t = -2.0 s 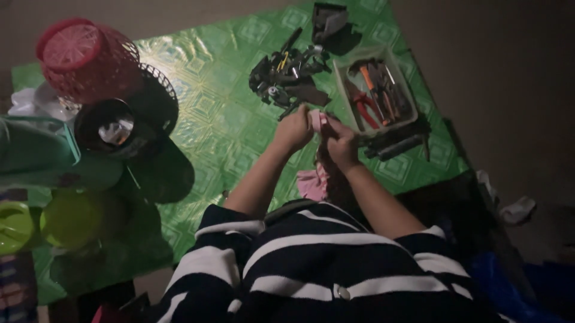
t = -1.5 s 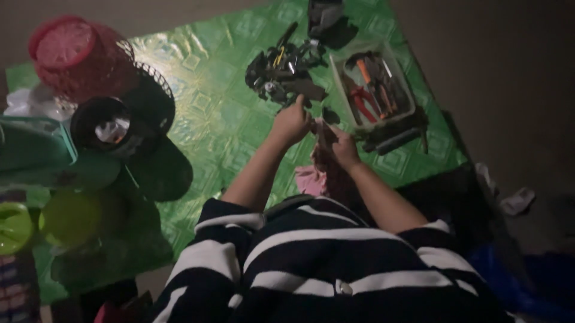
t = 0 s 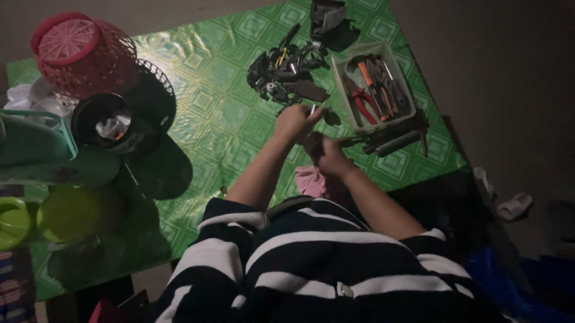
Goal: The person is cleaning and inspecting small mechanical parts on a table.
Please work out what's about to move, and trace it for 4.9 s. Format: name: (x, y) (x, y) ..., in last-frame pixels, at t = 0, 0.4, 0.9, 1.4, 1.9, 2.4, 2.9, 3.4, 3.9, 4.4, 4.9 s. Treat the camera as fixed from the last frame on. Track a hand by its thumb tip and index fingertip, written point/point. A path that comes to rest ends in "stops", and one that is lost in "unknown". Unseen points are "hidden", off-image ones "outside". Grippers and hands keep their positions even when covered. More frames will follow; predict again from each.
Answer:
pink and white striped cloth: (320, 175) (317, 167) (327, 171) (338, 164) (330, 170) (322, 177) (324, 178) (326, 173) (341, 172) (338, 182) (341, 199)
L-shaped socket wrench: (312, 128) (307, 136) (304, 127) (283, 123) (303, 131) (309, 121) (327, 135) (394, 130) (401, 140) stops
slim silver wrench: (285, 110) (285, 110) (285, 110) (285, 110) (285, 110) (285, 110) (285, 110) (285, 110) (285, 110) (285, 110) (303, 120)
left hand: (325, 110)/(312, 121) (319, 108)/(312, 119) (287, 105)/(305, 113) (241, 116)/(255, 117) (289, 116)/(301, 115) (312, 117)/(307, 97) (325, 125)/(330, 114) (337, 132)/(338, 124) (318, 143)/(319, 141) (308, 141)/(306, 136) (291, 134)/(290, 129)
right hand: (309, 150)/(307, 144) (315, 163)/(312, 157) (331, 140)/(328, 131) (362, 125)/(356, 126) (350, 122)/(350, 111) (334, 136)/(336, 140) (334, 157)/(326, 145) (361, 136)/(361, 137) (371, 146)/(372, 143) (355, 141)/(356, 140) (324, 176)/(324, 162)

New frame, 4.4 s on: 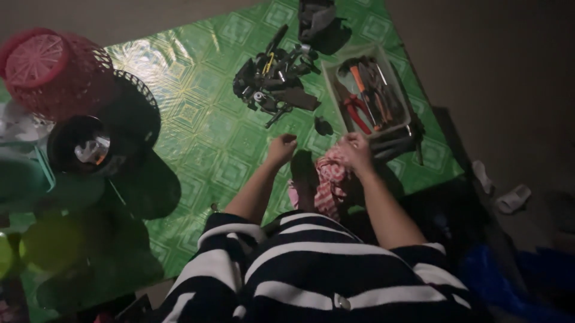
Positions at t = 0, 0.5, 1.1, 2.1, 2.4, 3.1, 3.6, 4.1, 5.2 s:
pink and white striped cloth: (329, 179) (332, 197) (331, 161) (324, 166) (334, 162) (322, 180) (320, 184) (317, 185) (319, 173)
slim silver wrench: (276, 118) (289, 122) (309, 138) (316, 152) (314, 135) (320, 142) (317, 149) (310, 144) (342, 156)
left hand: (297, 140)/(295, 134) (280, 134)/(279, 128) (298, 144)/(302, 139) (304, 145)/(311, 138) (301, 136)/(303, 134) (320, 123)/(320, 118) (321, 132)/(318, 130) (298, 111)/(296, 111) (312, 143)/(312, 142)
right hand: (344, 138)/(345, 137) (315, 175)/(314, 161) (342, 126)/(350, 116) (346, 119)/(344, 119) (359, 122)/(356, 122) (327, 123)/(324, 122) (320, 138)/(320, 134) (320, 149)/(320, 147) (349, 143)/(347, 149)

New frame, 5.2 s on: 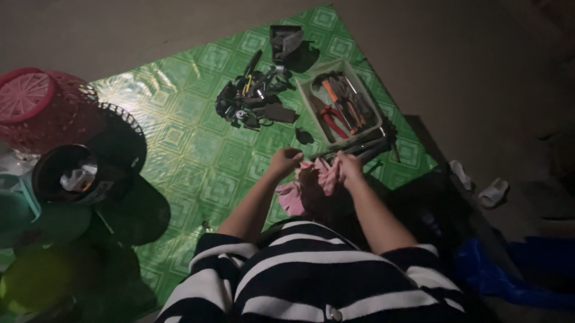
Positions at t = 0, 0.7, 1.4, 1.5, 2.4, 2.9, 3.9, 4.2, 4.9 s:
pink and white striped cloth: (313, 183) (320, 186) (327, 197) (326, 196) (325, 201) (312, 192) (330, 192) stops
flat brown rectangular block: hidden hidden (295, 107) (295, 108) (294, 114) (289, 118) stops
short dark metal tool: hidden hidden hidden hidden hidden (250, 133) (259, 125) (255, 126) (248, 128)
left hand: (303, 153)/(302, 153) (285, 146)/(282, 142) (286, 123)/(280, 107) (285, 125)/(281, 111) (287, 135)/(278, 133) (256, 144)/(252, 144) (259, 125)/(247, 116) (263, 115)/(250, 94) (280, 123)/(280, 122)
right hand: (338, 151)/(337, 157) (310, 159)/(314, 145) (320, 164)/(322, 152) (319, 163)/(320, 150) (315, 165)/(320, 160) (288, 144)/(291, 141) (274, 91)/(272, 74) (276, 107)/(279, 91) (287, 124)/(287, 120)

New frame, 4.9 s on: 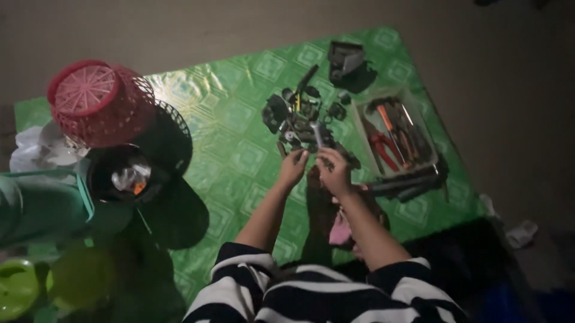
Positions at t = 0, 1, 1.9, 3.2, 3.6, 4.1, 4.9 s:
pink and white striped cloth: (349, 223) (334, 182) (338, 183) (334, 193) (338, 182) (336, 190) (340, 193)
silver ring wrench: (319, 137) (323, 156) (341, 176) (347, 180) (334, 171) (346, 175) (365, 168)
left hand: (307, 151)/(307, 149) (324, 163)/(326, 162) (339, 184)/(333, 181) (343, 179)/(352, 182) (329, 168)/(327, 178) (344, 184)/(346, 187) (347, 186)/(346, 189)
right hand: (317, 159)/(318, 154) (361, 172)/(356, 170) (358, 166)/(357, 172) (358, 173)/(355, 171) (370, 168)/(365, 167) (359, 166)/(354, 166) (362, 165)/(357, 172)

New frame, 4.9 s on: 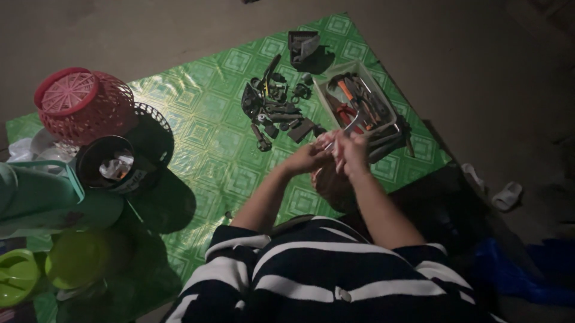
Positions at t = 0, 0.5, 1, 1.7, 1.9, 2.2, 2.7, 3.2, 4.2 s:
pink and white striped cloth: (332, 175) (334, 165) (335, 161) (314, 184) (315, 181) (315, 181) (333, 166) (327, 182) (310, 178)
silver ring wrench: (342, 134) (324, 130) (276, 121) (322, 152) (321, 153) (320, 153) (323, 139) (329, 146) (306, 148)
left hand: (329, 154)/(330, 158) (300, 128)/(301, 133) (287, 120)/(287, 120) (325, 165)/(331, 157) (323, 163)/(328, 150) (315, 161)/(319, 157) (317, 144)/(320, 144) (324, 149)/(328, 149) (304, 129)/(307, 125)
right hand: (339, 130)/(335, 137) (347, 133)/(349, 139) (352, 133)/(338, 135) (322, 146)/(323, 139) (330, 146)/(334, 139) (334, 152)/(333, 146) (358, 134)/(360, 127) (340, 152)/(331, 143) (323, 171)/(318, 154)

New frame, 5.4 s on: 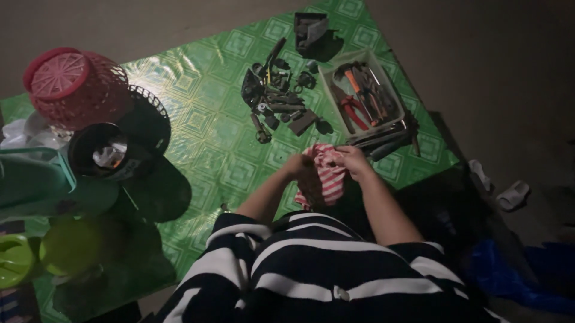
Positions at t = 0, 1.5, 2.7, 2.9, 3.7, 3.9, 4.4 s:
pink and white striped cloth: (323, 175) (320, 170) (319, 128) (319, 139) (322, 155) (322, 154) (318, 148)
dark open-end wrench: hidden (283, 97) (305, 101) (319, 115) (322, 124) (320, 126) (313, 122)
left hand: (318, 170)/(314, 167) (290, 105)/(291, 94) (300, 106)/(300, 105) (312, 118)/(311, 117) (311, 129)/(316, 119) (308, 129)/(313, 120) (301, 123)/(300, 119)
right hand: (334, 154)/(332, 149) (324, 155)/(326, 153) (338, 102)/(337, 98) (334, 109)/(335, 104) (339, 112)/(343, 115) (337, 120)/(337, 119) (326, 125)/(333, 124)

